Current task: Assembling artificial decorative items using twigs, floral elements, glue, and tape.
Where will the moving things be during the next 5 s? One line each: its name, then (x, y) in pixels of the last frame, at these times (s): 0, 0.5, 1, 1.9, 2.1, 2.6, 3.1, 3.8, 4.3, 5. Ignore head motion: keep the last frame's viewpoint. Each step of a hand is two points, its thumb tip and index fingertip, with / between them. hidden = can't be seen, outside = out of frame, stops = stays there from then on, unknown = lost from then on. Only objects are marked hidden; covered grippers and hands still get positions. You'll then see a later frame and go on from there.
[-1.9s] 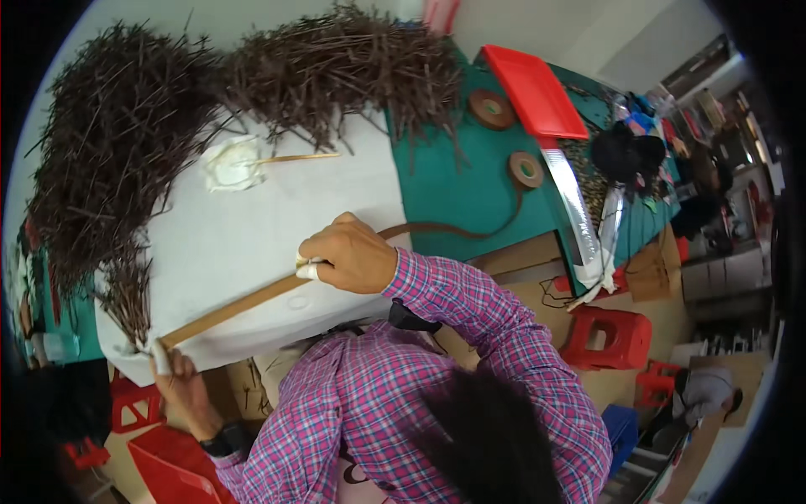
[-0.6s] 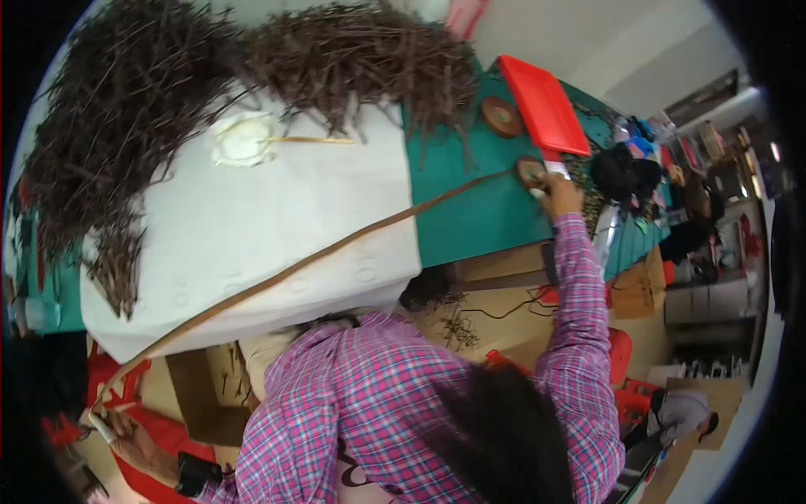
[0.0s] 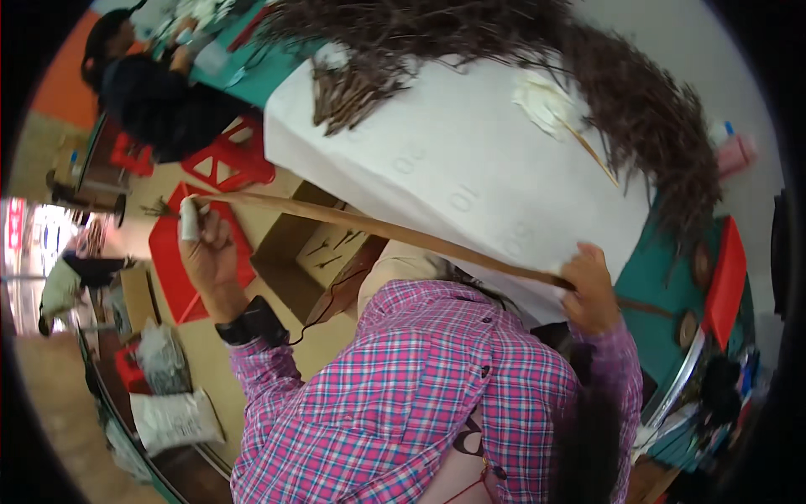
brown floral tape strip: (409, 237) (572, 216) (588, 218) (540, 145) (536, 163) (536, 162) (526, 198) (530, 196) (443, 134) (523, 196)
small branched brown twig: (198, 205) (452, 113) (482, 119) (512, 124) (513, 126) (486, 139) (501, 132) (449, 108) (490, 151) (434, 116)
wooden glue applicator stick: (588, 150) (588, 150) (588, 150) (588, 150) (588, 150) (588, 150) (588, 150) (588, 150) (588, 150) (569, 135)
left hand: (185, 208)/(196, 198) (468, 137)/(468, 139) (501, 142)/(495, 147) (514, 141)/(526, 138) (515, 146)/(527, 147) (499, 152)/(516, 162) (530, 163)/(530, 160) (452, 130)/(467, 128) (486, 171)/(496, 175) (436, 138)/(442, 130)
right hand: (565, 296)/(562, 277) (678, 299)/(673, 301) (684, 255)/(691, 227) (554, 180)/(558, 175) (555, 199)/(553, 192) (557, 200)/(554, 192) (549, 185)/(549, 180) (526, 165)/(522, 157) (464, 142)/(455, 125) (586, 138)/(585, 129)

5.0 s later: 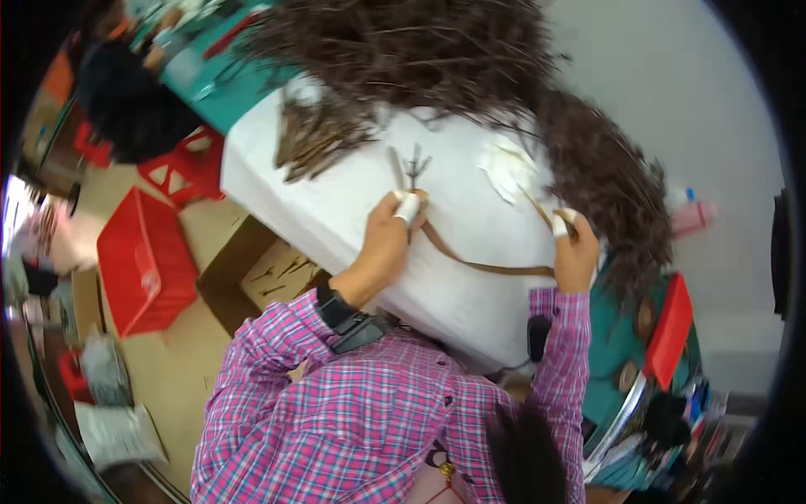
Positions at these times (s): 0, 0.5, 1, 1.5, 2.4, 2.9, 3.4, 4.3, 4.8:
brown floral tape strip: (485, 267) (485, 267) (485, 267) (485, 267) (485, 267) (485, 267) (485, 267) (485, 267) (451, 251)
small branched brown twig: (413, 176) (501, 155) (496, 154) (497, 159) (507, 169) (508, 169) (510, 172) (503, 166) (501, 140)
wooden glue applicator stick: (539, 209) (543, 213) (550, 214) (548, 213) (549, 210) (546, 211) (548, 211) (549, 210) (552, 225)
left hand: (412, 200)/(418, 191) (494, 169)/(497, 170) (489, 165)/(492, 168) (490, 170)/(493, 172) (501, 181)/(502, 181) (502, 182)/(504, 182) (502, 183)/(502, 185) (495, 177)/(499, 179) (494, 153)/(496, 153)
right hand: (557, 219)/(558, 209) (564, 234)/(567, 227) (573, 234)/(575, 226) (570, 232)/(574, 227) (567, 229)/(571, 221) (566, 230)/(571, 221) (565, 233)/(569, 225) (568, 233)/(571, 224) (483, 250)/(486, 228)

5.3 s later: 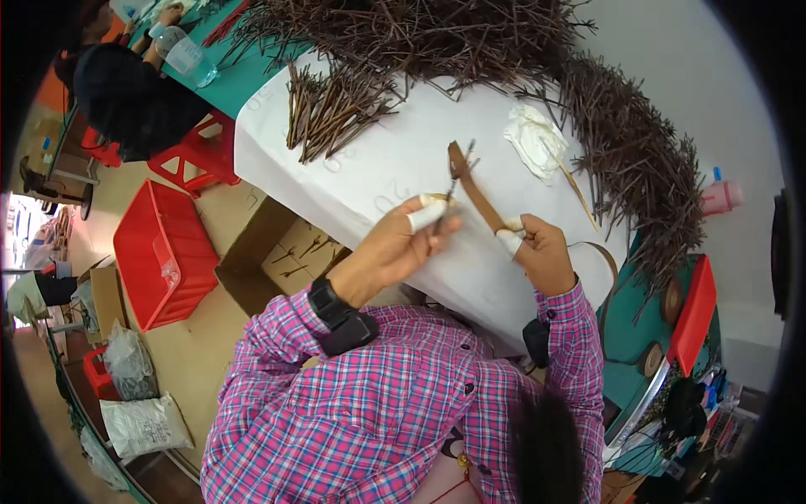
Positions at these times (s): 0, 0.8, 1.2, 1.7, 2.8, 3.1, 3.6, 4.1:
brown floral tape strip: (484, 205) (563, 299) (574, 321) (550, 260) (551, 265) (535, 227) (549, 227) (543, 225)
small branched brown twig: (453, 184) (520, 168) (572, 220) (556, 209) (549, 199) (542, 197) (541, 203) (549, 211)
left hand: (433, 200)/(442, 196) (509, 187)/(519, 189) (555, 228)/(562, 229) (539, 227)/(545, 225) (531, 218)/(536, 217) (525, 216)/(531, 216) (526, 217)/(531, 212) (533, 220)/(534, 220)
right hand: (504, 239)/(504, 234) (598, 389)/(598, 378) (665, 390)/(675, 380) (551, 253)/(550, 247) (540, 235)/(537, 228) (538, 230)/(535, 222) (557, 238)/(554, 234) (550, 236)/(548, 229)

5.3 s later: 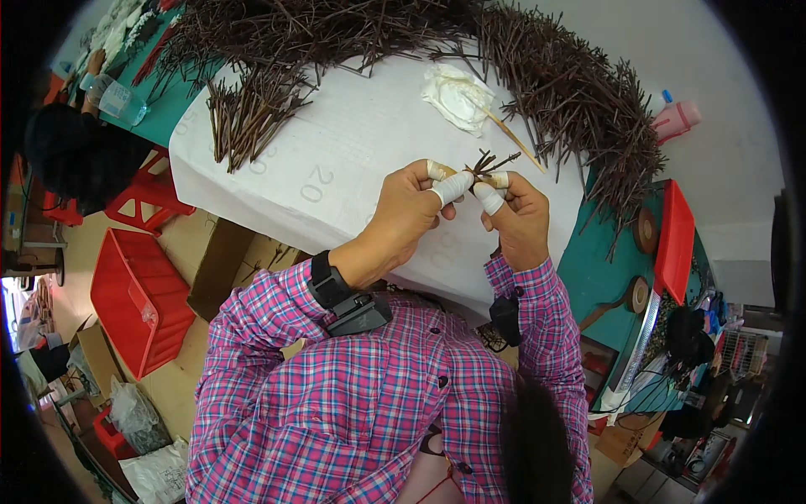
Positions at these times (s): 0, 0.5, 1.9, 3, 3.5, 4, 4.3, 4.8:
brown floral tape strip: (479, 184) (503, 252) (516, 254) (528, 244) (528, 244) (533, 239) stops
small branched brown twig: (476, 174) (494, 203) (524, 206) (526, 176) (531, 174) stops
left hand: (467, 180)/(462, 184) (477, 204)/(476, 214) (506, 215)/(500, 227) (507, 189)/(513, 202) (508, 181)/(514, 201) (506, 181)/(515, 192) (512, 180)/(523, 194) (513, 182)/(524, 184)
right hand: (480, 191)/(478, 185) (489, 204)/(491, 181) (515, 214)/(517, 197) (525, 187)/(526, 176) (525, 182)/(521, 175) (531, 182)/(524, 169) (532, 187)/(525, 173) (535, 180)/(531, 171)

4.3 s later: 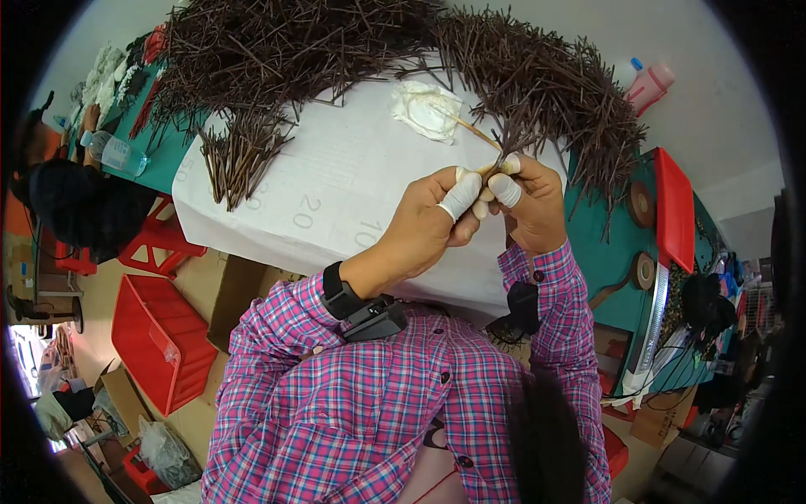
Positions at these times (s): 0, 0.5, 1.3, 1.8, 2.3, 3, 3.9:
brown floral tape strip: (509, 229) (511, 229) (485, 170) (510, 233) (511, 231) (500, 187) (459, 201)
small branched brown twig: (494, 168) (496, 163) (479, 159) (489, 162) (496, 161) (462, 195) (451, 203)
left hand: (474, 178)/(489, 190) (476, 180)/(489, 180) (464, 170)/(467, 172) (473, 173)/(478, 178) (476, 170)/(483, 151) (474, 166)/(468, 172) (453, 174)/(452, 184)
right hand: (495, 181)/(488, 169) (499, 175)/(496, 167) (494, 176)/(490, 171) (497, 174)/(495, 163) (496, 172)/(497, 154) (473, 186)/(476, 179) (466, 198)/(466, 202)

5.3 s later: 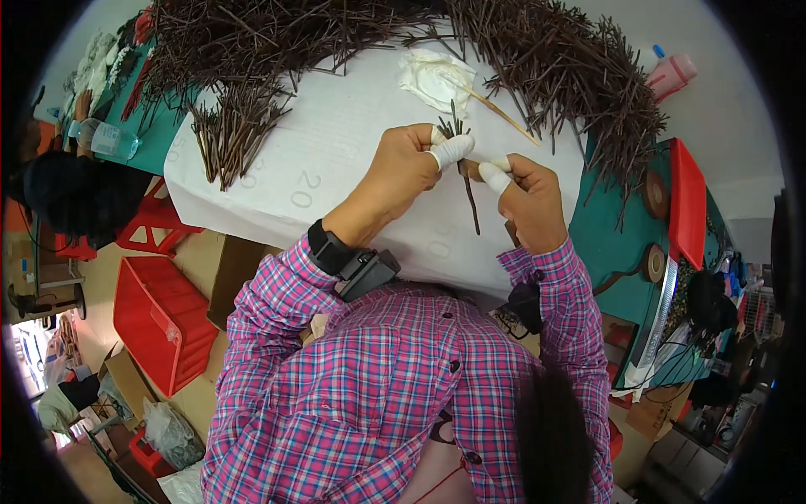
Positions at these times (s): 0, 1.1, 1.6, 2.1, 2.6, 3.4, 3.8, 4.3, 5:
brown floral tape strip: (474, 170) (466, 178) (497, 237) (471, 178) (501, 238) (481, 194) (465, 192) (477, 191) (476, 193)
small branched brown twig: (465, 170) (459, 175) (464, 163) (460, 172) (463, 164) (462, 170) (452, 175) (448, 175) (448, 182)
left hand: (466, 145)/(459, 157) (461, 154)/(460, 163) (457, 156)/(466, 156) (460, 163)/(463, 167) (460, 159)/(470, 164) (460, 154)/(463, 161) (456, 155)/(452, 165) (453, 155)/(440, 163) (456, 165)/(448, 174)
right hand: (488, 171)/(480, 171) (480, 181)/(474, 178) (474, 181)/(465, 183) (483, 181)/(476, 178) (474, 183)/(465, 185) (466, 205)/(466, 216) (472, 201)/(476, 195) (467, 196)/(476, 193) (465, 201)/(465, 193)

